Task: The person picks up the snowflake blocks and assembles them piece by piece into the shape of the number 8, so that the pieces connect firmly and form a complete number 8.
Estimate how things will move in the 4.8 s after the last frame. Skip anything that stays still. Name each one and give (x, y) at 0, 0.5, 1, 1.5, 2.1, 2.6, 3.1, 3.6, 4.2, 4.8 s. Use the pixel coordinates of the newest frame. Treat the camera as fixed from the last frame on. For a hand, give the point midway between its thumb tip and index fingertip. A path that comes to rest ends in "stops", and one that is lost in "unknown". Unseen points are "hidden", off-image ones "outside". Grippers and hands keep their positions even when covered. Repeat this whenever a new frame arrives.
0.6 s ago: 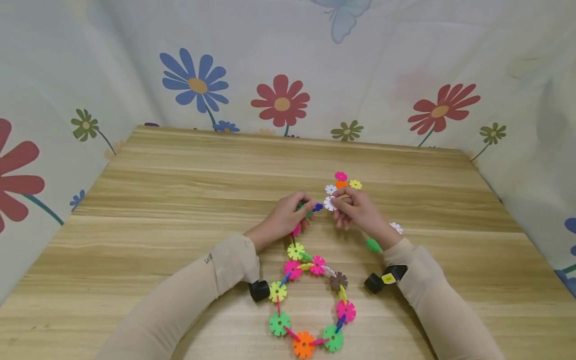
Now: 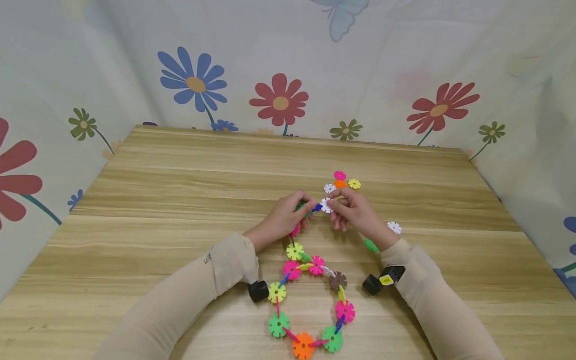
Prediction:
white snowflake block: (326, 205) (322, 207) (316, 207) (304, 197) (294, 188) (297, 190) (300, 193) (301, 193) (304, 196) (305, 198)
green snowflake block: (372, 245) (372, 245) (372, 245) (372, 245) (370, 243) (371, 242) (364, 230) (338, 199) (318, 197) (314, 199)
left hand: (310, 205) (312, 205) (313, 205) (301, 196) (292, 188) (294, 190) (298, 193) (299, 194) (301, 195) (302, 198)
right hand: (321, 201) (318, 202) (318, 200) (340, 210) (363, 237) (363, 242) (358, 229) (334, 208) (316, 202) (313, 202)

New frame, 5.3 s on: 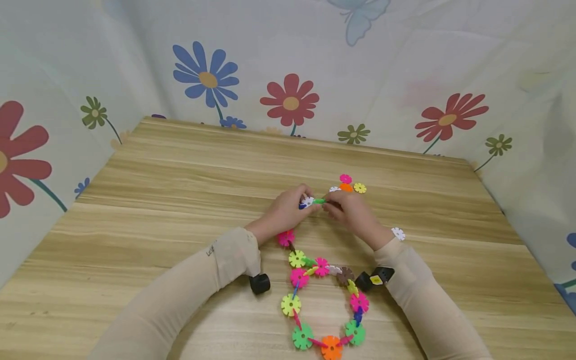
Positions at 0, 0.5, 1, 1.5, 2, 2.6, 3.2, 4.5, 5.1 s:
green snowflake block: (319, 201) (315, 202) (315, 201) (316, 203) (314, 201) (314, 201) (314, 203) (307, 203) (306, 203)
yellow snowflake block: (360, 187) (359, 187) (359, 187) (359, 185) (357, 184) (328, 197) (322, 201) stops
right hand: (316, 206) (328, 198) (351, 183) (352, 187) (352, 187) (323, 195) (317, 200) (344, 184) (351, 187)

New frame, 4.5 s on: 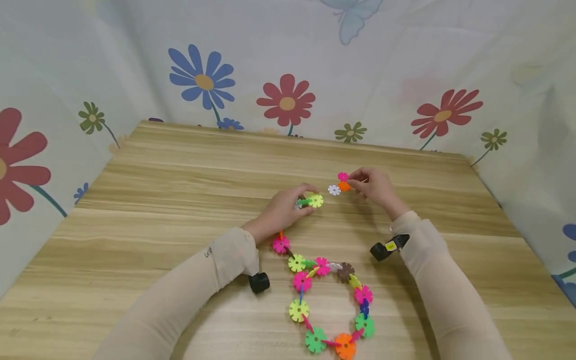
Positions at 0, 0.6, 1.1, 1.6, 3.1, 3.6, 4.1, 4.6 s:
colorful snowflake block chain: (302, 282) (303, 282) (303, 283) (303, 282) (307, 291) stops
yellow snowflake block: (316, 201) (316, 200) (314, 202) (314, 200) (310, 201) (304, 201) stops
pink snowflake block: hidden (356, 183) (357, 183) (341, 189) (322, 205) (317, 206) stops
right hand: (342, 182) (349, 185) (351, 183) (337, 194) (318, 208) (330, 201) (339, 192) (329, 189)

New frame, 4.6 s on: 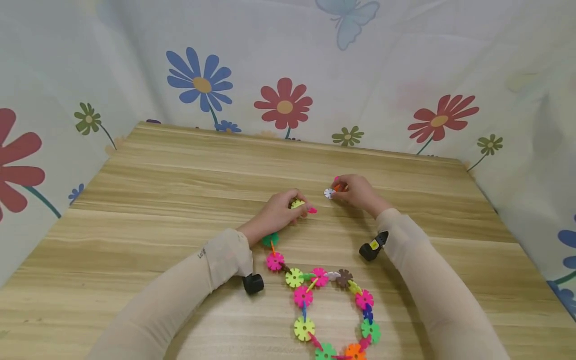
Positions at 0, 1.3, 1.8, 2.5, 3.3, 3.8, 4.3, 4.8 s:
colorful snowflake block chain: (303, 297) (305, 296) (307, 295) (310, 302) (308, 291) (309, 289) (311, 290) (316, 289)
pink snowflake block: (312, 210) (311, 205) (310, 204) (311, 207) (303, 204) (297, 204) stops
white snowflake block: (329, 193) (332, 196) (322, 206) (320, 208) (313, 205) (307, 205) (301, 203) (301, 203)
right hand: (326, 192) (327, 198) (317, 205) (315, 207) (335, 199) (366, 209) (382, 229) (383, 231)

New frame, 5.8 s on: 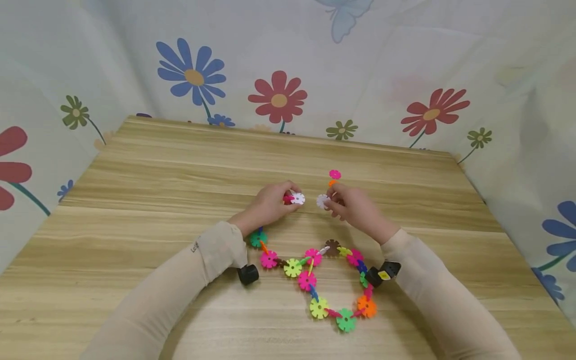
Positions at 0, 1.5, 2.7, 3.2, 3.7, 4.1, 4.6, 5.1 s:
colorful snowflake block chain: (307, 281) (328, 277) (333, 271) (336, 271) (342, 257) stops
white snowflake block: (298, 199) (295, 196) (296, 197) (298, 195) (286, 195) stops
white snowflake block: (323, 201) (304, 198) (306, 197) (307, 194) (296, 196) stops
right hand: (319, 204) (302, 202) (299, 200) (299, 198) (296, 197) (315, 182) (329, 173) (327, 175)

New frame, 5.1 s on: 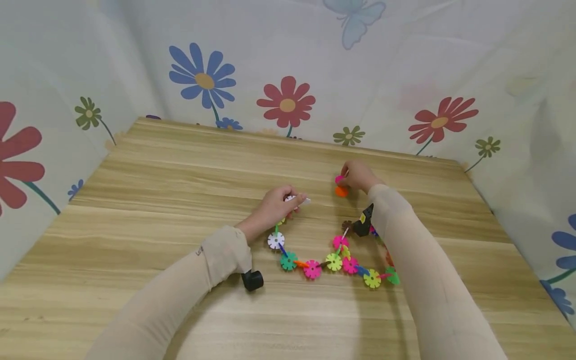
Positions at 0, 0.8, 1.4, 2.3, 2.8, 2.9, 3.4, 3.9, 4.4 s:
white snowflake block: (290, 199) (290, 199) (292, 199) (295, 199) (296, 205) (296, 206) (298, 210) stops
pink snowflake block: (340, 180) (337, 183) (323, 202) (320, 201) (316, 208) (317, 208) (315, 211) stops
left hand: (299, 199) (299, 198) (301, 199) (305, 199) (308, 200) (310, 204) (311, 210) stops
right hand: (334, 180) (332, 179) (317, 196) (314, 198) (315, 200) (319, 200) (337, 188) stops

